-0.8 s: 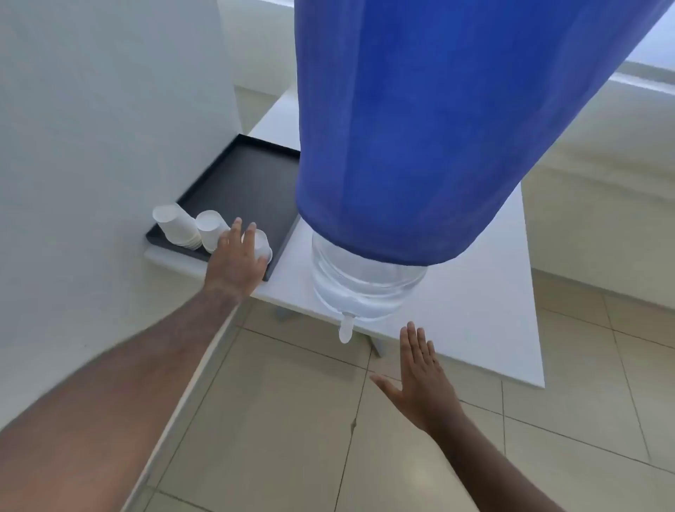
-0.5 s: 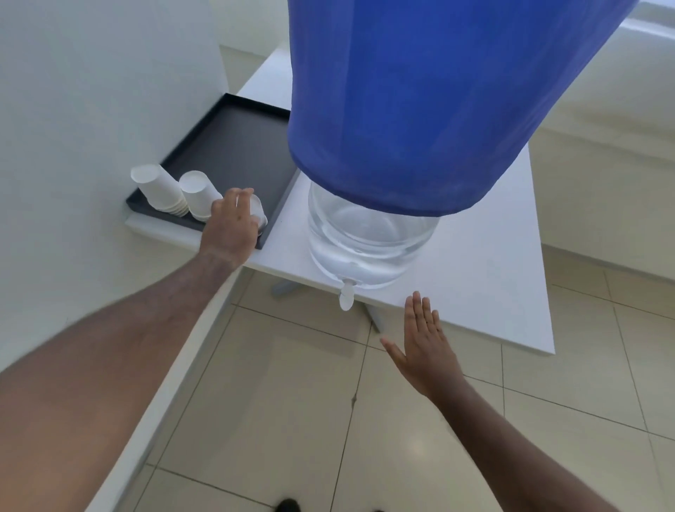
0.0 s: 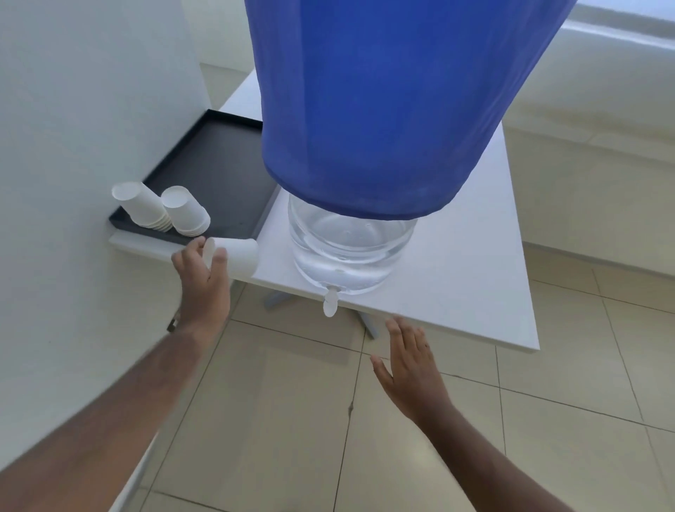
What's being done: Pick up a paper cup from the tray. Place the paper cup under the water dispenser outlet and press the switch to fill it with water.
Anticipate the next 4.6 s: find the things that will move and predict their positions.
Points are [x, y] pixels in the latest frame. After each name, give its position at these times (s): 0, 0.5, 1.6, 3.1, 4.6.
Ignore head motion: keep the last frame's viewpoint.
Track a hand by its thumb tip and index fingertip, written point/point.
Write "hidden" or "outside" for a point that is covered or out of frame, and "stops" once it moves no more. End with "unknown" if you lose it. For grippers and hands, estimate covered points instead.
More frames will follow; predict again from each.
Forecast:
white paper cup: [232, 258] [293, 351] [331, 325] [327, 322] [326, 322]
left hand: [219, 250]/[211, 244] [273, 361]/[286, 351] [323, 315]/[326, 297] [329, 285]/[331, 290] [338, 290]/[344, 289]
right hand: [376, 358]/[389, 321] [322, 385]/[345, 339] [322, 342]/[336, 318] [318, 336]/[335, 310] [315, 336]/[332, 313]

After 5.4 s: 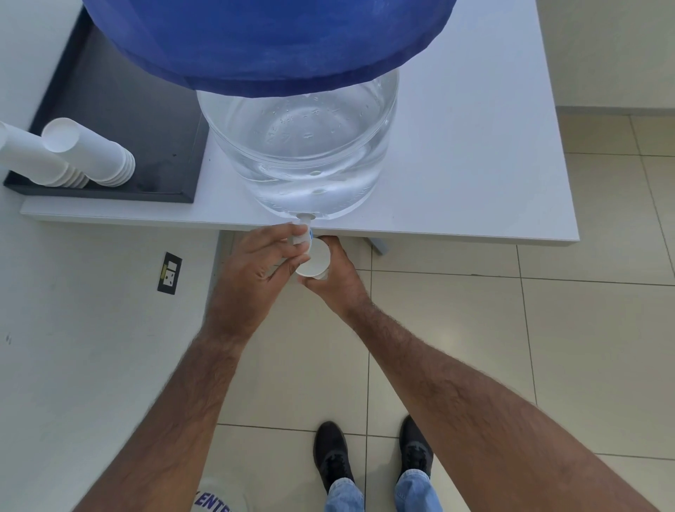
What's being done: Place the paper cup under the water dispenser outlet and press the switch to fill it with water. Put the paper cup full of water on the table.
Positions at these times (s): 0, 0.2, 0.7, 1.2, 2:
white paper cup: [314, 260] [316, 260] [331, 273] [401, 264] [487, 187]
left hand: [300, 258]/[303, 245] [301, 257]/[303, 244] [300, 255]/[301, 237] [327, 247]/[324, 230] [432, 239]/[419, 190]
right hand: [300, 276]/[315, 244] [302, 279]/[317, 247] [320, 293]/[338, 259] [382, 288]/[408, 241] [460, 206]/[499, 172]

